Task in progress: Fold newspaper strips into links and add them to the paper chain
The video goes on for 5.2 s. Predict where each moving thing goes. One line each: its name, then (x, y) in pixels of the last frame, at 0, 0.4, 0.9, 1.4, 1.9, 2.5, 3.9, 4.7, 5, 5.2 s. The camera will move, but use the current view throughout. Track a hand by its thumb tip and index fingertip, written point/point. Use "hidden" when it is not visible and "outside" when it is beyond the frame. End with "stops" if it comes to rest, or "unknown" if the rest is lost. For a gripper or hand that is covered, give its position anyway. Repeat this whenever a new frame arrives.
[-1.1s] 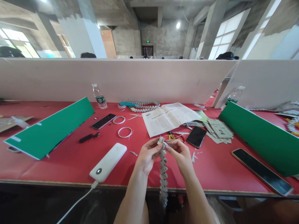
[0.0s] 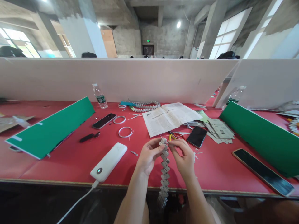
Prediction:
gray woven paper chain: (165, 173) (166, 173) (167, 174) (165, 174) (165, 174) (166, 174) (160, 175) stops
left hand: (165, 145)/(163, 139) (165, 145)/(165, 140) (165, 146)/(165, 140) (166, 145)/(164, 139) (165, 144)/(165, 140) (167, 145)/(166, 139) (162, 145)/(164, 139) (165, 150)/(162, 146) (165, 150)/(160, 146) (169, 151)/(163, 147)
right hand: (171, 145)/(168, 143) (171, 145)/(170, 144) (171, 145)/(171, 144) (170, 145)/(170, 146) (170, 145)/(170, 146) (170, 144)/(171, 146) (169, 148)/(167, 145) (171, 154)/(165, 145) (172, 153)/(167, 145) (172, 151)/(170, 145)

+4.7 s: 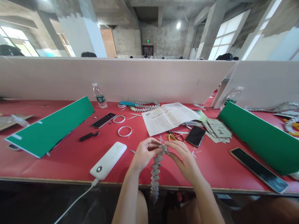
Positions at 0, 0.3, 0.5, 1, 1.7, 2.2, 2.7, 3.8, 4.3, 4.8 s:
gray woven paper chain: (156, 172) (156, 172) (157, 173) (157, 176) (157, 172) (158, 171) (159, 172) (160, 174) (162, 174) (163, 175)
left hand: (164, 149)/(161, 145) (164, 148)/(159, 144) (168, 149)/(162, 146) (166, 150)/(167, 151) (163, 146)/(160, 140) (164, 148)/(161, 141) (165, 150)/(161, 141) (165, 144)/(168, 142) (166, 141)/(168, 142) (168, 141)/(170, 143)
right hand: (170, 152)/(163, 144) (170, 152)/(166, 143) (171, 149)/(169, 144) (172, 145)/(171, 147) (170, 150)/(166, 141) (170, 150)/(167, 143) (172, 150)/(168, 144) (168, 147)/(164, 146) (169, 145)/(169, 148) (230, 146)/(235, 146)

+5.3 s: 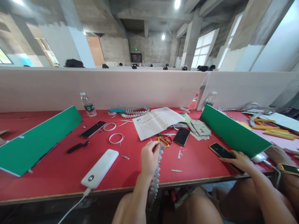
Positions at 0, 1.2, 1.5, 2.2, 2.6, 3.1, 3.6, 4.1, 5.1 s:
gray woven paper chain: (156, 174) (156, 176) (156, 175) (156, 175) (155, 171) (155, 170) (158, 169) (155, 169) (158, 164)
left hand: (160, 143)/(163, 144) (156, 142)/(158, 142) (156, 142)/(157, 142) (156, 142)/(158, 142) (150, 141)/(153, 139) (150, 140)/(152, 140) (156, 141)/(157, 143) (154, 142)/(155, 144) (155, 140)/(157, 142)

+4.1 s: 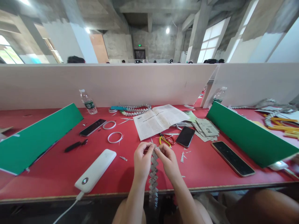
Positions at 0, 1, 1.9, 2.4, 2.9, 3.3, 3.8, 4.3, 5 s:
gray woven paper chain: (154, 176) (157, 171) (148, 177) (149, 179) (149, 180) (149, 180) (148, 186) (147, 182) (153, 173)
folded newspaper strip: hidden (177, 126) (161, 142) (164, 149) (160, 148) (160, 147) (157, 146) (157, 149) (166, 144)
left hand: (154, 144)/(155, 146) (153, 143)/(157, 144) (157, 143)/(158, 144) (159, 144)/(159, 151) (158, 143)/(157, 147) (159, 143)/(158, 144) (156, 143)/(157, 144) (156, 146)/(156, 148) (152, 143)/(159, 140)
right hand: (156, 148)/(159, 155) (182, 133)/(177, 129) (164, 146)/(165, 143) (168, 149)/(169, 146) (162, 146)/(159, 144) (161, 147)/(162, 144) (158, 148)/(159, 147) (158, 149)/(157, 152) (167, 147)/(165, 149)

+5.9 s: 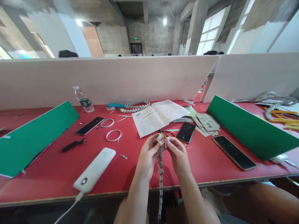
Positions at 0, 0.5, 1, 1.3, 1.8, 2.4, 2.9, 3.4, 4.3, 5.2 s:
left hand: (161, 142)/(160, 134) (162, 143)/(162, 135) (162, 143)/(160, 135) (162, 144)/(161, 136) (164, 145)/(163, 136) (164, 145)/(163, 137) (163, 145)/(163, 137) (163, 149)/(164, 140) (162, 149)/(165, 140) (162, 142)/(162, 137)
right hand: (168, 142)/(166, 141) (171, 141)/(169, 144) (167, 144)/(166, 143) (168, 144)/(167, 145) (169, 144)/(168, 147) (169, 144)/(170, 148) (168, 143)/(169, 149) (166, 147)/(168, 151) (165, 145)/(166, 150) (164, 144)/(161, 138)

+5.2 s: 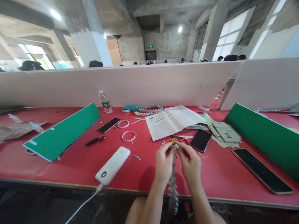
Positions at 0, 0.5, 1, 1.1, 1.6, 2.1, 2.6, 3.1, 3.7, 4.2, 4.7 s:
gray woven paper chain: (172, 178) (175, 177) (176, 177) (176, 177) (176, 177) (178, 178) (173, 179) (172, 177) (172, 178) (167, 179) (166, 179)
right hand: (179, 148)/(176, 142) (181, 148)/(181, 145) (180, 148)/(183, 148) (180, 148)/(183, 148) (181, 148)/(185, 151) (184, 148)/(188, 151) (182, 148)/(186, 146) (181, 151)/(178, 147) (179, 152)/(177, 151) (176, 153)/(172, 142) (177, 152)/(173, 143)

